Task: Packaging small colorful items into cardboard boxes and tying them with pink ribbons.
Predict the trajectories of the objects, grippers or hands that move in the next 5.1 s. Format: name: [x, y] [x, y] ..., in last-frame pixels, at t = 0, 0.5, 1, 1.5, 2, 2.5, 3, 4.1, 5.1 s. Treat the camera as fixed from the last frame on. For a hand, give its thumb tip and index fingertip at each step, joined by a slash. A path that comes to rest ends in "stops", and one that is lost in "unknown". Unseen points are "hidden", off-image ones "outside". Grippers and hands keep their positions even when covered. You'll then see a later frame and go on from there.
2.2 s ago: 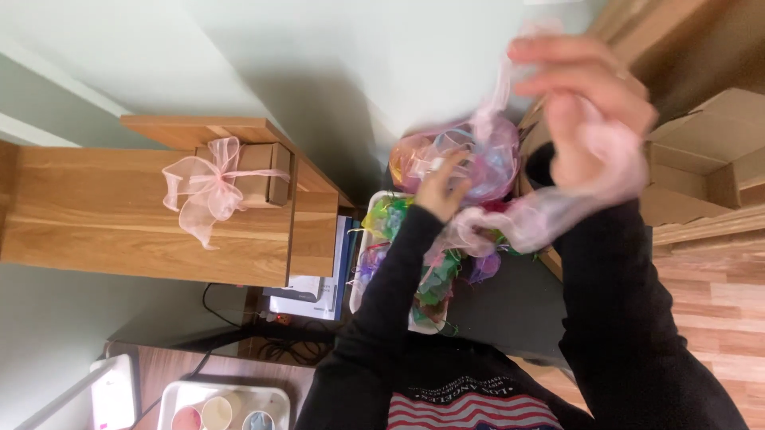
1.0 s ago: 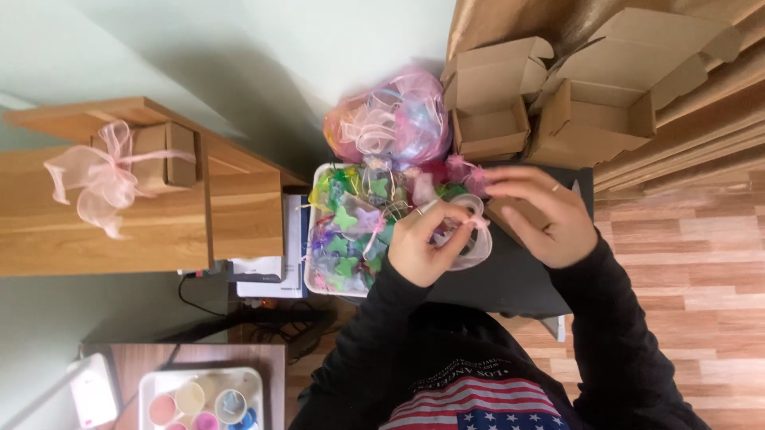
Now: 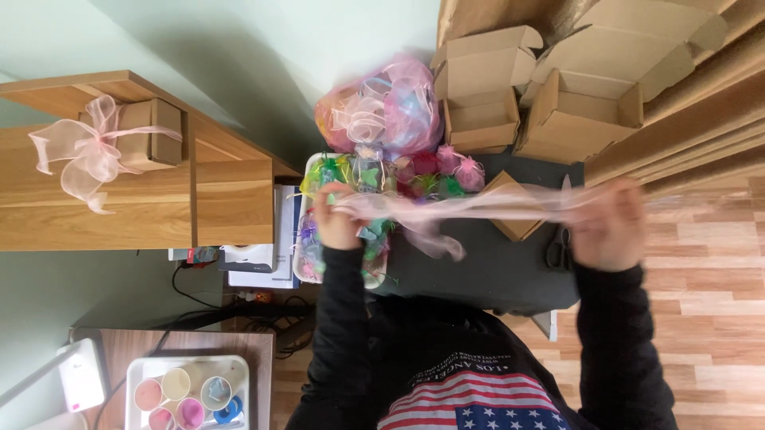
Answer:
sheer pink ribbon: [466, 209] [483, 217] [503, 218] [497, 208] [485, 182] [488, 182] [491, 187] [501, 242] [502, 242]
small closed cardboard box: [513, 207] [513, 207] [500, 202] [482, 218] [470, 214] [486, 224] [494, 228] [472, 238] [466, 239]
left hand: [346, 196]/[341, 188] [335, 193]/[334, 191] [466, 244]/[448, 214] [490, 269]/[461, 187] [468, 247]/[467, 203] [457, 216]/[447, 183] [482, 246]/[465, 193] [445, 246]/[446, 252] [434, 244]/[434, 236]
right hand: [608, 194]/[607, 203] [627, 199]/[634, 197] [495, 226]/[525, 182] [502, 201]/[485, 205] [504, 196]/[489, 192] [507, 205]/[500, 202] [511, 200]/[499, 201] [487, 231]/[487, 242] [512, 243]/[509, 236]

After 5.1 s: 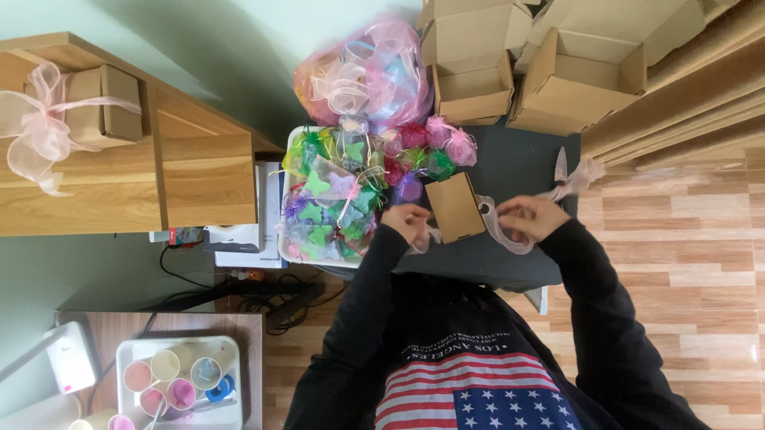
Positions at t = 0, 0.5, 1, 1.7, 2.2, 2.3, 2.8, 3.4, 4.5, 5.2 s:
sheer pink ribbon: [493, 221] [485, 193] [480, 192] [504, 86] [473, 176] [473, 172] [478, 198] [457, 198] [466, 205] [458, 203]
left hand: [424, 224]/[424, 215] [389, 179]/[390, 165] [368, 175]/[374, 166] [509, 188]/[507, 154] [455, 176]/[457, 168] [454, 188]/[457, 183] [462, 193]/[454, 172] [352, 164]/[352, 150] [450, 212]/[442, 187] [407, 166]/[399, 178]
right hand: [503, 221]/[500, 214] [538, 182]/[541, 152] [545, 179]/[544, 155] [462, 200]/[446, 183] [498, 149]/[484, 182] [497, 149]/[486, 168] [486, 180]/[476, 198] [573, 192]/[548, 201] [490, 215]/[490, 193] [499, 229]/[496, 240]

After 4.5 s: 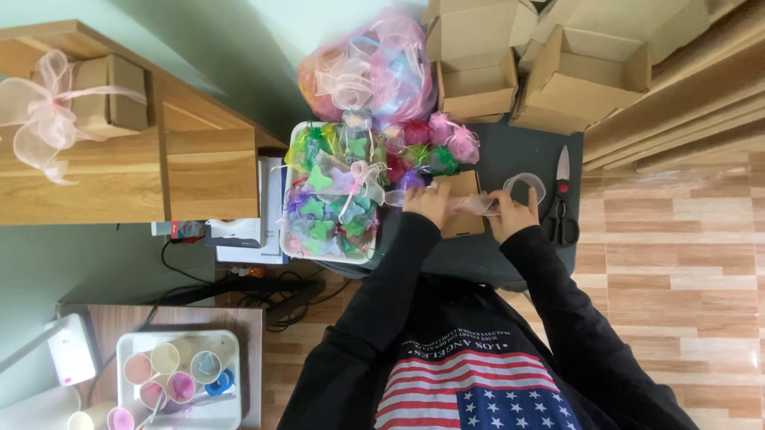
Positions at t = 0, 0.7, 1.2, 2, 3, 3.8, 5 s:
sheer pink ribbon: [469, 205] [460, 204] [468, 212] [456, 216] [455, 216] [458, 216] [494, 216]
left hand: [453, 212]/[444, 188] [410, 167]/[402, 178] [463, 161]/[464, 156] [429, 188]/[436, 186] [449, 211]/[441, 189] [453, 239]/[452, 187] [492, 191]/[501, 163]
right hand: [493, 215]/[493, 194] [501, 229]/[498, 241] [469, 248]/[460, 255] [505, 218]/[489, 202] [501, 212]/[489, 208] [501, 208]/[492, 211] [467, 228]/[457, 185]

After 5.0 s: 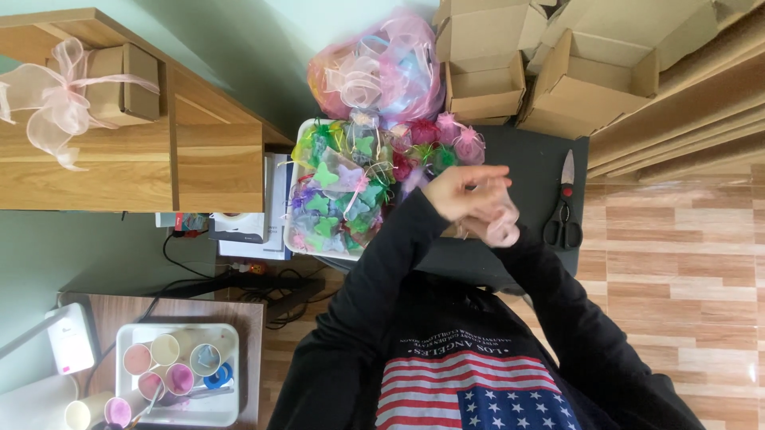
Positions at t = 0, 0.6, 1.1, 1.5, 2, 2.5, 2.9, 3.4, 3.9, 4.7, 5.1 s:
sheer pink ribbon: [496, 221] [468, 204] [473, 199] [474, 201] [451, 216] [448, 209] [455, 208] [456, 215] [456, 213] [455, 217] [455, 220]
left hand: [495, 196]/[506, 169] [454, 210]/[451, 195] [460, 215]/[454, 209] [460, 207]/[467, 201] [398, 187]/[401, 190] [413, 176]/[417, 181] [406, 175]/[408, 179] [434, 212]/[423, 202] [419, 214]/[413, 215] [453, 226]/[456, 219] [453, 210]/[458, 206]
right hand: [469, 232]/[461, 189] [470, 198]/[457, 202] [471, 211]/[460, 207] [473, 214]/[463, 205] [523, 207]/[519, 204] [450, 221]/[465, 201] [494, 209]/[487, 193] [493, 211]/[501, 214] [507, 214]/[511, 222] [481, 208]/[469, 206] [464, 205]/[454, 195]

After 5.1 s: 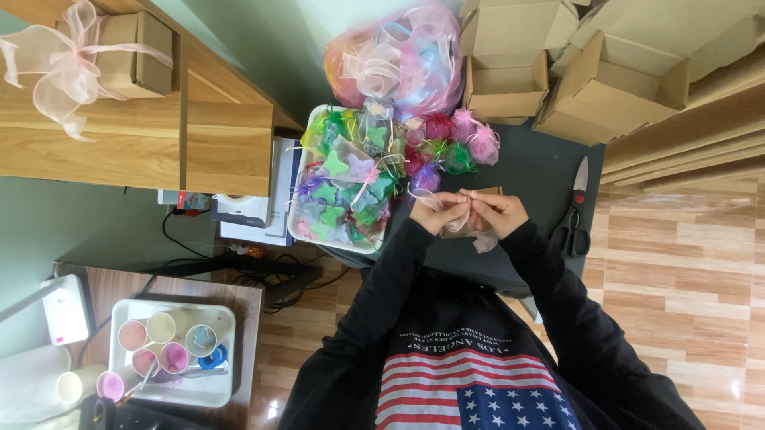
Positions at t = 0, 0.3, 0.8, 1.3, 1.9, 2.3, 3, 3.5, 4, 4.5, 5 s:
left hand: [464, 208]/[469, 204] [467, 221]/[470, 216] [461, 223]/[446, 214] [449, 199]/[465, 208] [466, 207]/[474, 208] [460, 196]/[465, 189] [464, 196]/[469, 190] [456, 195]/[458, 189] [465, 199]/[460, 194] [458, 206]/[470, 192] [465, 204]/[467, 197]
right hand: [475, 204]/[466, 192] [470, 209]/[460, 198] [467, 213]/[458, 205] [467, 205]/[461, 198] [474, 201]/[466, 193] [478, 200]/[470, 191] [486, 196]/[486, 193] [483, 199]/[482, 196] stops

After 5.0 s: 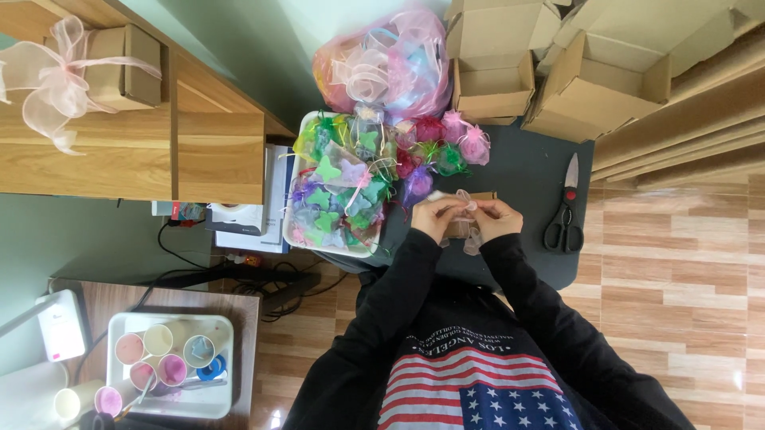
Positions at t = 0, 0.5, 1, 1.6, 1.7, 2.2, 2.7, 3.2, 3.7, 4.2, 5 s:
sheer pink ribbon: [465, 213] [464, 213] [464, 216] [461, 215] [460, 215] [463, 219] [462, 219] [464, 220] [472, 227] [469, 226] [460, 211]
left hand: [459, 208]/[461, 201] [458, 208]/[454, 195] [459, 212]/[460, 207] [460, 211]/[455, 201] [460, 212]/[458, 202] [460, 209]/[461, 199] [445, 192]/[431, 183] [442, 186]/[433, 181] [462, 207]/[459, 196] [470, 229]/[457, 220] [471, 237]/[462, 227]
right hand: [471, 204]/[473, 202] [469, 213]/[466, 202] [472, 208]/[470, 204] [470, 216]/[469, 216] [469, 218]/[468, 217] [471, 218]/[466, 219] [476, 239]/[478, 238] [479, 249]/[484, 248] [493, 244]/[494, 234] [476, 238]/[483, 232] [474, 228]/[473, 216]

